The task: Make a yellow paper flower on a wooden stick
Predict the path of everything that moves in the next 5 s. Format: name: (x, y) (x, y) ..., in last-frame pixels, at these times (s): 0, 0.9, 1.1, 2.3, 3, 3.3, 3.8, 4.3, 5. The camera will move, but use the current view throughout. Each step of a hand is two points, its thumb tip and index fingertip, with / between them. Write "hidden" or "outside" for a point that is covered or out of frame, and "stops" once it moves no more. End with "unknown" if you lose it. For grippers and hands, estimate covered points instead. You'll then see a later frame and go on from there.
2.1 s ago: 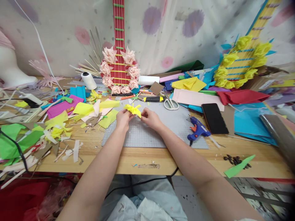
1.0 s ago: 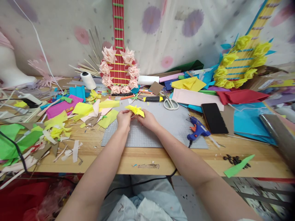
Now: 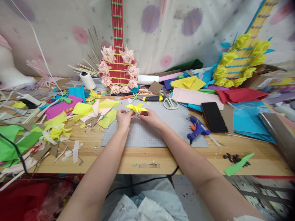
left hand: (133, 110)/(125, 110) (133, 109)/(129, 111) (134, 108)/(130, 110) stops

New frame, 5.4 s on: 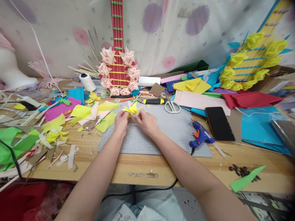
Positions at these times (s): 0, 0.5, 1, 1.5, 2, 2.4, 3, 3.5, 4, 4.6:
yellow paper flower: (132, 109) (134, 111) (138, 108) (136, 109) (135, 110) (134, 110) (134, 110) (133, 110) (131, 110) (130, 111)
left hand: (130, 112)/(131, 112) (133, 112)/(132, 112) (137, 110)/(135, 112) (135, 110)/(134, 112) (136, 113)/(135, 114) (134, 113)/(132, 116) (134, 113)/(132, 115) (134, 113)/(132, 115) (130, 113)/(128, 114) (130, 113)/(128, 114)
right hand: (134, 115)/(139, 116) (134, 115)/(140, 116) (139, 111)/(144, 113) (138, 112)/(142, 113) (139, 111)/(143, 113) (137, 114)/(140, 113) (137, 114)/(140, 115) (137, 114)/(139, 115) stops

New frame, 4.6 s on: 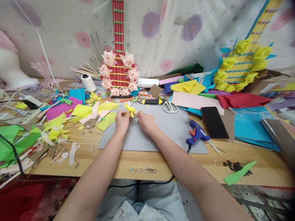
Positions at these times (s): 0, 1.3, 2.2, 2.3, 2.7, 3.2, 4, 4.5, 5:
yellow paper flower: (130, 110) (130, 109) (131, 110) (131, 110) (133, 109) (131, 110) (130, 110) (130, 110) (119, 107)
left hand: (130, 112)/(128, 113) (130, 111)/(126, 112) (130, 111)/(128, 113) (130, 111)/(128, 113) (133, 112)/(131, 111) (130, 112)/(129, 113) (131, 113)/(128, 112) (129, 112)/(128, 114) (120, 110)/(119, 110)

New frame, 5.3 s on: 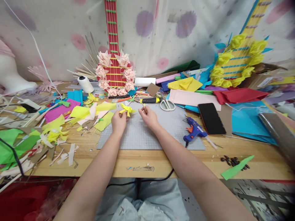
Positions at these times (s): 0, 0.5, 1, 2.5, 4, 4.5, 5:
yellow paper flower: (126, 110) (135, 109) (138, 113) (135, 113) (134, 112) (135, 111) (136, 111)
thin wooden stick: (144, 109) (142, 111) (147, 107) (140, 106) (133, 110) (137, 109) (138, 109)
left hand: (124, 112)/(125, 112) (129, 116)/(129, 113) (130, 116)/(128, 110) (129, 116)/(130, 113) (131, 114)/(132, 109) (132, 115)/(134, 109) (132, 115)/(135, 109)
right hand: (139, 110)/(140, 112) (138, 114)/(138, 114) (146, 111)/(144, 110) (139, 117)/(140, 115) (134, 115)/(132, 111) (136, 114)/(134, 112) (136, 114)/(135, 112)

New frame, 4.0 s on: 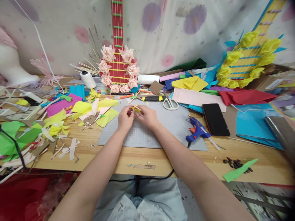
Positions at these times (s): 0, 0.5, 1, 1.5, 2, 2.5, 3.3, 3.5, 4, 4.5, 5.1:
thin wooden stick: (136, 107) (139, 106) (140, 106) (142, 106) (142, 105) (142, 105) (142, 104) (142, 105) (143, 104) (135, 109) (130, 112)
left hand: (134, 111)/(135, 106) (134, 112)/(136, 106) (135, 112)/(137, 106) (135, 112)/(139, 107) (137, 113)/(140, 108) (138, 114)/(141, 108) (138, 114)/(140, 109) (137, 113)/(140, 109) (134, 114)/(138, 111) (133, 114)/(137, 111) (132, 113)/(135, 111)
right hand: (137, 113)/(135, 108) (139, 111)/(137, 109) (138, 111)/(138, 109) (140, 111)/(139, 110) (141, 112)/(140, 111) (141, 113)/(141, 112) (141, 113)/(141, 113) (141, 113)/(141, 113) (140, 114)/(140, 113) (138, 115)/(137, 113) (137, 115)/(135, 111)

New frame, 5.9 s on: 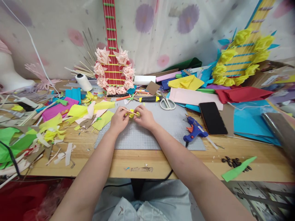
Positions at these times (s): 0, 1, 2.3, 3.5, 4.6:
yellow paper flower: (132, 114) (131, 115) (132, 115) (133, 118) (135, 119)
thin wooden stick: (131, 112) (133, 110) (137, 108) (137, 108) (140, 108)
left hand: (128, 116)/(131, 113) (129, 118)/(131, 116) (129, 117)/(131, 115) (131, 117)/(132, 116) (133, 120)/(135, 119)

